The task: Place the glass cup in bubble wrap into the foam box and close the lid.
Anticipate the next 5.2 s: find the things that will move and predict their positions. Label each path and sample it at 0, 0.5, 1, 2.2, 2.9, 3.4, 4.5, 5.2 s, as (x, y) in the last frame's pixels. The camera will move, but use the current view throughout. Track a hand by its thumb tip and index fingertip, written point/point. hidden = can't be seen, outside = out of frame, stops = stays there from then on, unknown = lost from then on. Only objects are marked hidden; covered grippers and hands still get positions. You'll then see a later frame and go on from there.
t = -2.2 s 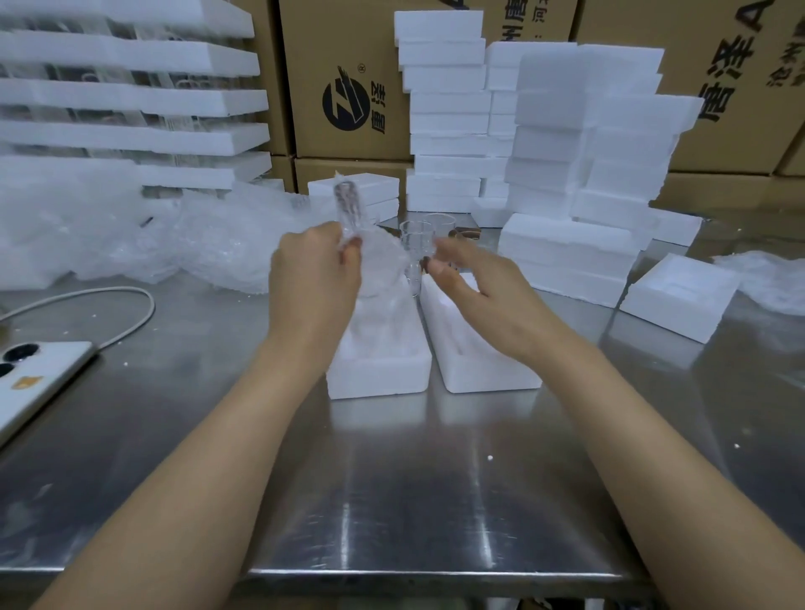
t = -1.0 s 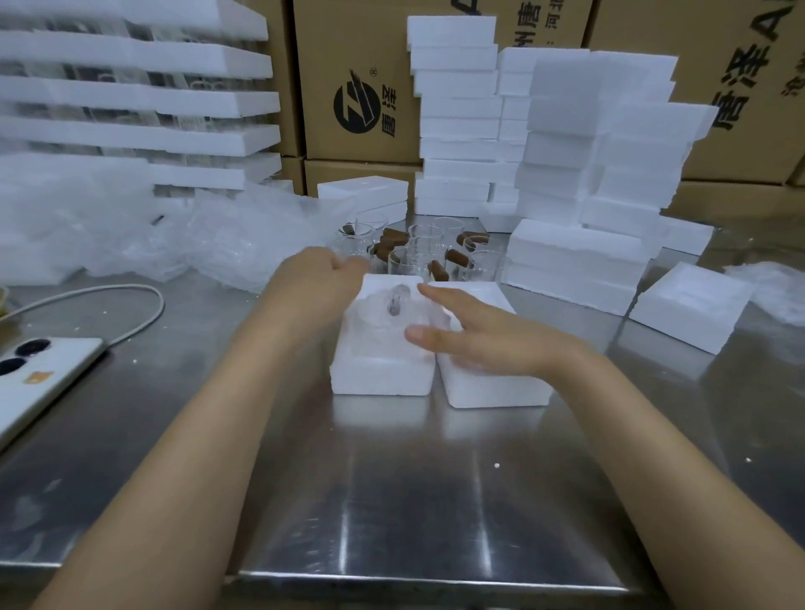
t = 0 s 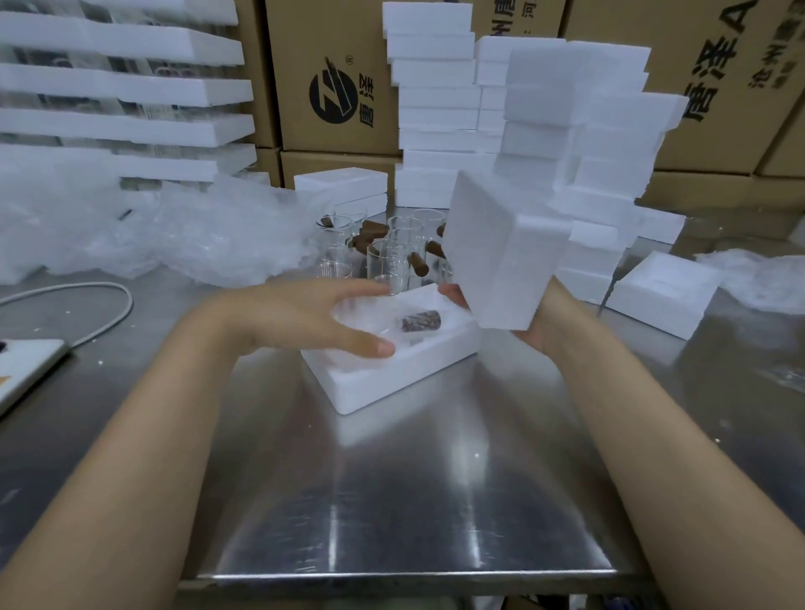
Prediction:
bubble-wrapped glass cup with wooden handle: (384, 323) (380, 310) (380, 297) hidden hidden hidden hidden hidden
white foam box half: (394, 352) (394, 343) (399, 321) (397, 334) (394, 335) (394, 336) (349, 144) (344, 155)
white foam box half: (503, 249) (491, 257) (520, 214) (397, 282) (397, 283) (393, 283) (347, 107) (343, 124)
left hand: (402, 339)/(402, 287) (394, 341)/(376, 283) (370, 349)/(340, 252) (340, 257)/(343, 236) (319, 245)/(330, 231) (343, 262)/(349, 268) (320, 83)/(294, 120) unknown
right hand: (466, 263)/(460, 252) (452, 282)/(455, 259) (522, 227)/(535, 219) (468, 259)/(473, 265) (451, 265)/(454, 241) (450, 269)/(435, 274) (408, 296)/(393, 286) (411, 311)/(387, 302)

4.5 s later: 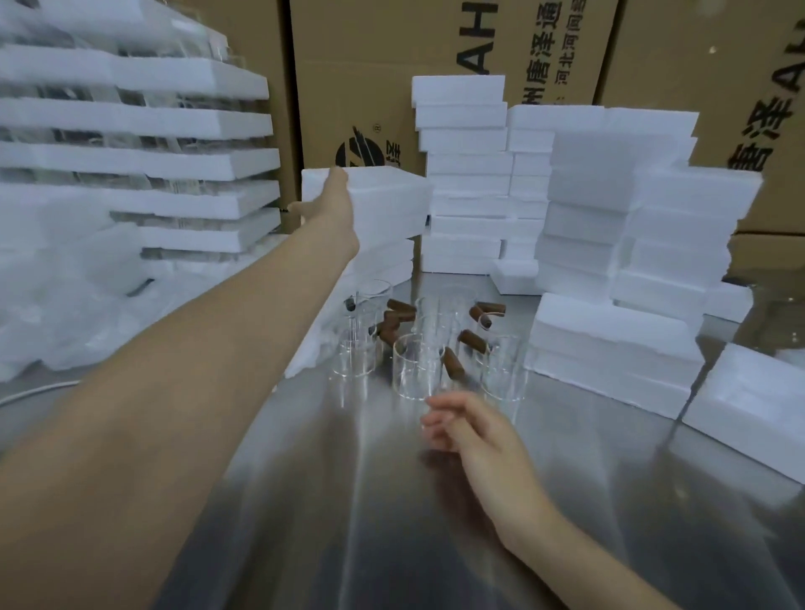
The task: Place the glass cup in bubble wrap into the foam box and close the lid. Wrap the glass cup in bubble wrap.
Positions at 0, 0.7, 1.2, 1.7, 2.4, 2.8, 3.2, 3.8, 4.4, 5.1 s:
white foam box half: (375, 224) (369, 239) (365, 252) stops
white foam box half: (375, 190) (369, 210) (365, 226) stops
white foam box half: (616, 337) (616, 337) (616, 337) (616, 337) (578, 341) (576, 337) (576, 337) (359, 395) (381, 434) (352, 472)
white foam box half: (606, 379) (606, 379) (606, 379) (606, 379) (606, 379) (606, 379) (606, 379) (606, 379) (606, 379) (617, 326)
right hand: (442, 414)/(425, 406) (445, 432)/(417, 429) (451, 417)/(427, 414) (558, 395)/(527, 377) (627, 354)/(629, 348) (607, 352)/(648, 336) (609, 359)/(673, 311) (444, 443)/(423, 414) (564, 390)/(558, 315) (654, 363)/(629, 343)

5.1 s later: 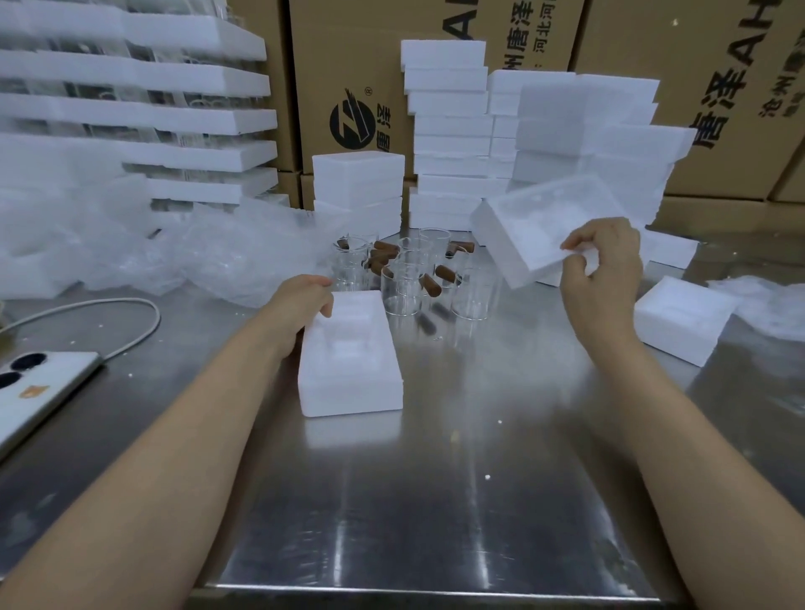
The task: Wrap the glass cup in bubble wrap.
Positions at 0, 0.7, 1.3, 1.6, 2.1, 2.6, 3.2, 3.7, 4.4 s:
white foam box half: (350, 352) (350, 354) (370, 343) (373, 341) (391, 345) stops
white foam box half: (551, 228) (459, 352) (465, 345) (466, 343) (477, 352) stops
glass cup with wooden handle: (473, 294) (473, 294) (473, 294) (473, 294) (496, 283) (473, 225) (434, 261) (433, 267) (436, 255)
left hand: (327, 311)/(335, 284) (332, 285)/(329, 303) (345, 297)/(345, 306) (341, 289)/(342, 298) (348, 291)/(355, 299) (410, 235)/(413, 242) (411, 261)/(407, 257) (414, 262)/(408, 256) (410, 277)/(416, 247)
right hand: (582, 262)/(565, 248) (478, 306)/(464, 310) (477, 318)/(472, 307) (499, 296)/(494, 285) (501, 294)/(510, 285) (456, 256)/(472, 257) (436, 292)/(447, 238) (448, 290)/(443, 249) (438, 288)/(453, 226)

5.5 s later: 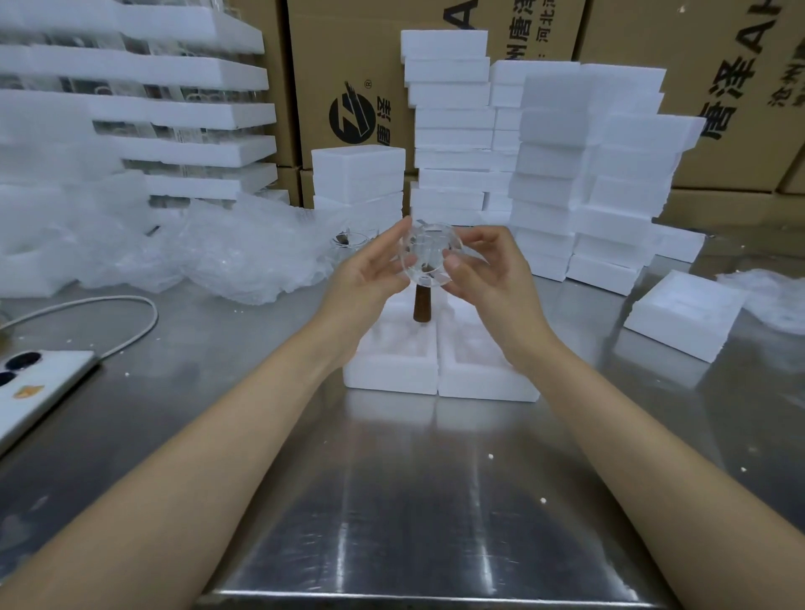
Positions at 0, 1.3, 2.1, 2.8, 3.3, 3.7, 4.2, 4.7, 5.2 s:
glass cup with wooden handle: (429, 253) (427, 262) (424, 256) (421, 255) (425, 250) (449, 253) (447, 258) (442, 259) (440, 259)
clear bubble wrap pouch: hidden hidden hidden hidden hidden hidden (261, 242) (267, 226) (273, 227)
left hand: (406, 280)/(411, 218) (414, 302)/(418, 226) (396, 271)/(400, 242) (420, 265)/(398, 227) (415, 251)/(412, 234) (419, 253)/(418, 219) (279, 295)/(265, 292) (291, 245)/(286, 274) (274, 304)/(282, 308)
right hand: (446, 258)/(457, 241) (422, 294)/(439, 234) (432, 289)/(444, 226) (414, 287)/(436, 229) (438, 270)/(450, 238) (453, 251)/(439, 246) stops

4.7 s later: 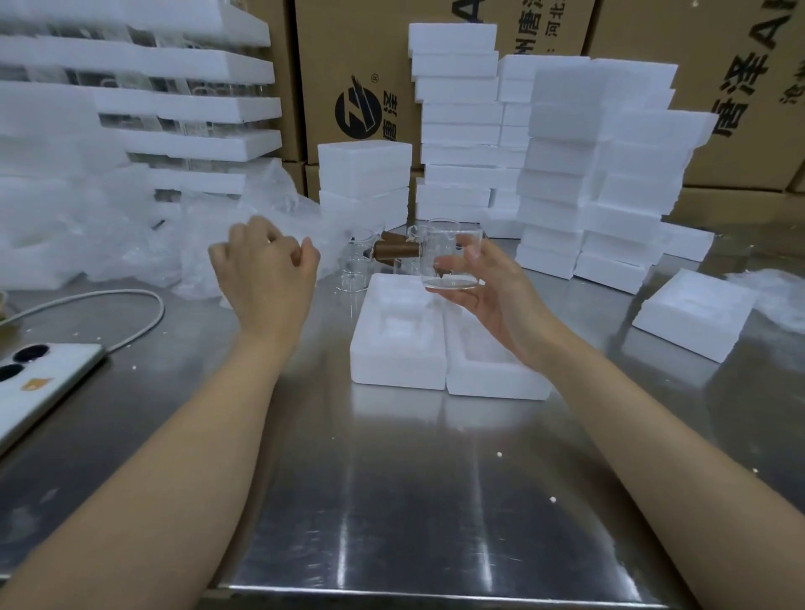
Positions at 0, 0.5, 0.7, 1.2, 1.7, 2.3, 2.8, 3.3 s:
glass cup with wooden handle: (450, 255) (449, 255) (451, 254) (453, 251) (483, 243) (479, 265) (434, 270) (446, 253)
clear bubble wrap pouch: (274, 220) (280, 222) (285, 217) (319, 201) (411, 234) (415, 243) (427, 263) (411, 202)
left hand: (299, 240)/(293, 269) (280, 299)/(288, 304) (294, 268)/(298, 290) (295, 236)/(307, 224) (382, 240)/(396, 201) (361, 264)/(374, 202) (412, 235)/(429, 208) (428, 234)/(437, 234)
right hand: (463, 245)/(449, 241) (463, 245)/(450, 238) (462, 239)/(460, 219) (464, 237)/(460, 219) (486, 226)/(495, 235) (482, 242)/(483, 240) (431, 261)/(457, 285) (438, 265)/(437, 281)

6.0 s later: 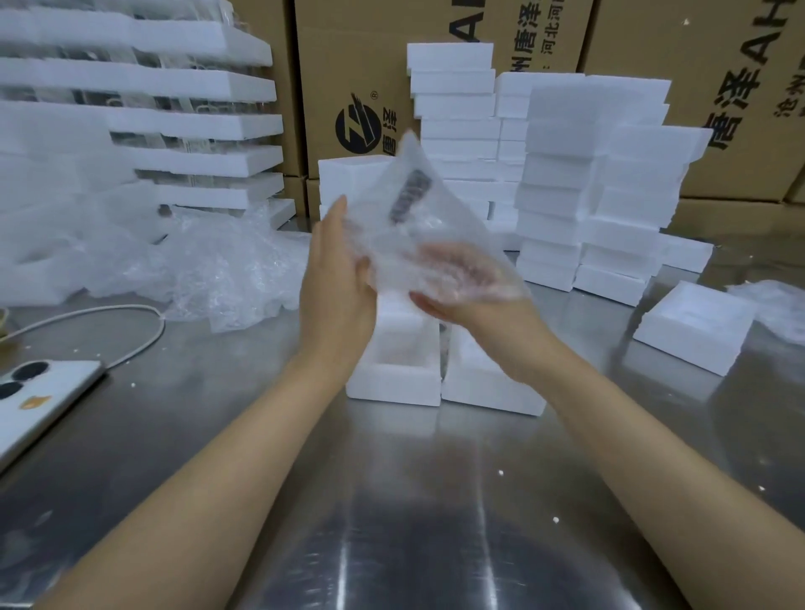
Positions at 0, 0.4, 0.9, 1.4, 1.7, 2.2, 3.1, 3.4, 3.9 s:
glass cup with wooden handle: (421, 258) (395, 255) (461, 279) (441, 296) (436, 291) (436, 287) (450, 292) (407, 278) (427, 281)
clear bubble wrap pouch: (425, 229) (383, 228) (478, 248) (443, 266) (429, 258) (426, 266) (438, 266) (393, 251) (422, 260)
left hand: (368, 256)/(347, 194) (409, 277)/(417, 258) (455, 285)/(457, 256) (434, 247)/(456, 277) (419, 280)/(438, 281) (449, 270)/(458, 269) (472, 282)/(479, 285) (388, 270)/(408, 269) (403, 266)/(389, 232)
right hand: (426, 297)/(418, 273) (440, 267)/(436, 257) (449, 282)/(450, 296) (429, 306)/(415, 280) (431, 290)/(411, 267) (439, 257)/(414, 261) (454, 287)/(446, 259) (400, 299)/(415, 228) (418, 292)/(421, 250)

